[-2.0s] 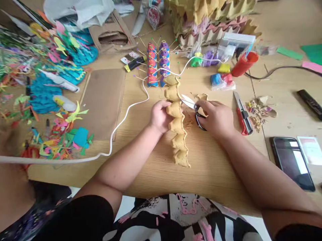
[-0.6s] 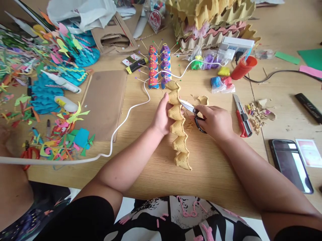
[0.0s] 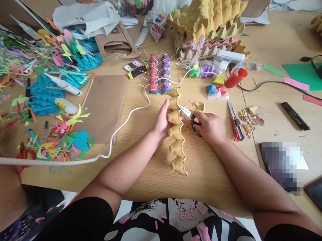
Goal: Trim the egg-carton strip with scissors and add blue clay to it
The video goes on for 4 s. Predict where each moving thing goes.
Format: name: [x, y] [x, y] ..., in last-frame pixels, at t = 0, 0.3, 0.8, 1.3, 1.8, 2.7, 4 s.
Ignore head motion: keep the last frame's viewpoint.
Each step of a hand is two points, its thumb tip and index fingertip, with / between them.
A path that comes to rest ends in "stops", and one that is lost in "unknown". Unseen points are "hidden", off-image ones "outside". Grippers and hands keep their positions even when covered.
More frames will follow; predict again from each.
yellow egg-carton strip: [176, 131] [177, 131] [181, 130] stops
left hand: [168, 97]/[177, 107] [169, 97]/[178, 108] [173, 99]/[183, 106] [173, 99]/[185, 101] [172, 98]/[183, 104] [171, 100]/[183, 106] [168, 100]/[180, 102]

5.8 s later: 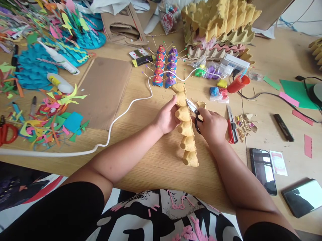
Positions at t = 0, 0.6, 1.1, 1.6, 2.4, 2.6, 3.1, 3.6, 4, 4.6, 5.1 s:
yellow egg-carton strip: [185, 125] [181, 125] [178, 125] [174, 124] [175, 121] [179, 119] stops
black-handled scissors: [197, 113] [197, 115] [194, 117] [193, 118] [194, 118] [196, 117] [197, 120] [198, 121] [198, 122] [193, 122] [192, 122]
left hand: [176, 96]/[189, 97] [177, 89]/[188, 98] [172, 87]/[183, 99] [173, 89]/[177, 100] [174, 89]/[182, 97] [175, 93]/[176, 97] [185, 100]/[181, 98] [186, 101]/[181, 98] [188, 102]/[182, 99] [188, 100]/[182, 100] [188, 103]/[182, 100]
right hand: [194, 115]/[198, 114] [191, 115]/[196, 117] [186, 117]/[192, 116] [187, 120]/[191, 116] [185, 119]/[192, 122] [186, 119]/[193, 118] [187, 122]/[194, 126] [189, 122]/[200, 130] [188, 122]/[201, 131] [184, 121]/[194, 129] [184, 121]/[192, 128]

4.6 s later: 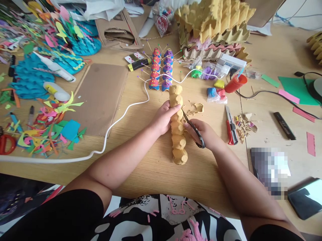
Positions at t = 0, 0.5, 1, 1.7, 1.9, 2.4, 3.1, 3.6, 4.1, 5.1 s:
yellow egg-carton strip: [177, 125] [177, 124] [177, 123] [177, 124] [177, 124] [178, 124] [178, 125] [178, 125] [176, 122] [168, 127]
black-handled scissors: [191, 125] [189, 124] [189, 124] [190, 124] [191, 124] [192, 125] [191, 126] [189, 125] [195, 120] [188, 118]
left hand: [184, 104]/[179, 103] [184, 106]/[178, 103] [184, 107]/[178, 103] [183, 107]/[177, 104] [184, 106]/[177, 104] [184, 106]/[178, 103] [185, 108]/[179, 104] [184, 108]/[178, 104] [174, 102]/[174, 103] [164, 96]/[172, 104]
right hand: [181, 124]/[191, 132] [181, 124]/[190, 130] [182, 124]/[189, 130] [180, 123]/[190, 130] [180, 122]/[189, 130] [181, 123]/[190, 132] [182, 124]/[191, 131] [181, 122]/[189, 130] [187, 115]/[191, 126] [184, 123]/[186, 116]

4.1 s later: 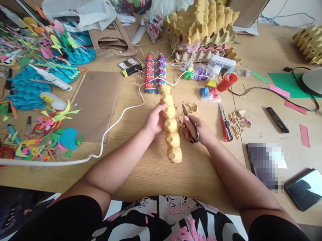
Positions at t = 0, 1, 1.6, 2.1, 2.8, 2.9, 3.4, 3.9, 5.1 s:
yellow egg-carton strip: [171, 123] [164, 128] stops
black-handled scissors: [189, 120] [183, 118] [183, 119] [183, 118] [183, 117] [183, 117] [182, 117] [183, 116] [187, 117]
left hand: [168, 104]/[167, 104] [158, 98]/[165, 105] [157, 93]/[169, 104] [158, 94]/[166, 107] [158, 93]/[170, 106] [158, 93]/[168, 107] [159, 97]/[166, 108] stops
right hand: [180, 116]/[186, 125] [179, 124]/[181, 116] [180, 124]/[181, 117] [181, 123]/[181, 116] [182, 122]/[182, 115] [182, 123]/[181, 116] [181, 122]/[181, 116] [183, 121]/[183, 114] [179, 120]/[184, 114]

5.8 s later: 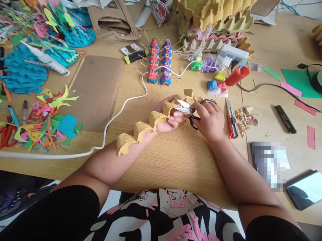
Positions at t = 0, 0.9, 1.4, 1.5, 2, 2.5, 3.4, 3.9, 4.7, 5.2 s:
yellow egg-carton strip: [156, 120] [156, 119] [154, 118] [154, 118] [166, 120] [171, 113] [167, 114] [165, 115] stops
left hand: [178, 98]/[183, 105] [176, 97]/[182, 104] [175, 97]/[182, 103] [174, 97]/[180, 103] [165, 84]/[175, 96] [164, 86]/[172, 89] [157, 80]/[171, 92] unknown
right hand: [193, 114]/[190, 104] [193, 113]/[190, 106] [194, 113]/[192, 106] [194, 112]/[192, 106] [184, 114]/[189, 110] [185, 115]/[188, 110] [187, 114]/[189, 108] [182, 121]/[184, 113] [185, 118]/[185, 110] [185, 118]/[184, 113]

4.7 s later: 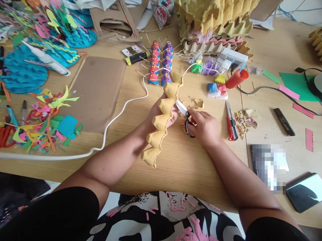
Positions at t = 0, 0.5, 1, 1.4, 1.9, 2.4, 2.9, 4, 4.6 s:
yellow egg-carton strip: [163, 119] [165, 119] [169, 119] [172, 120] [173, 122] [173, 124] [174, 125] stops
right hand: [185, 120]/[185, 112] [186, 120]/[184, 115] [185, 116]/[188, 115] [182, 117]/[187, 116] [182, 117]/[189, 117] [181, 114]/[194, 123] [181, 115]/[193, 123] stops

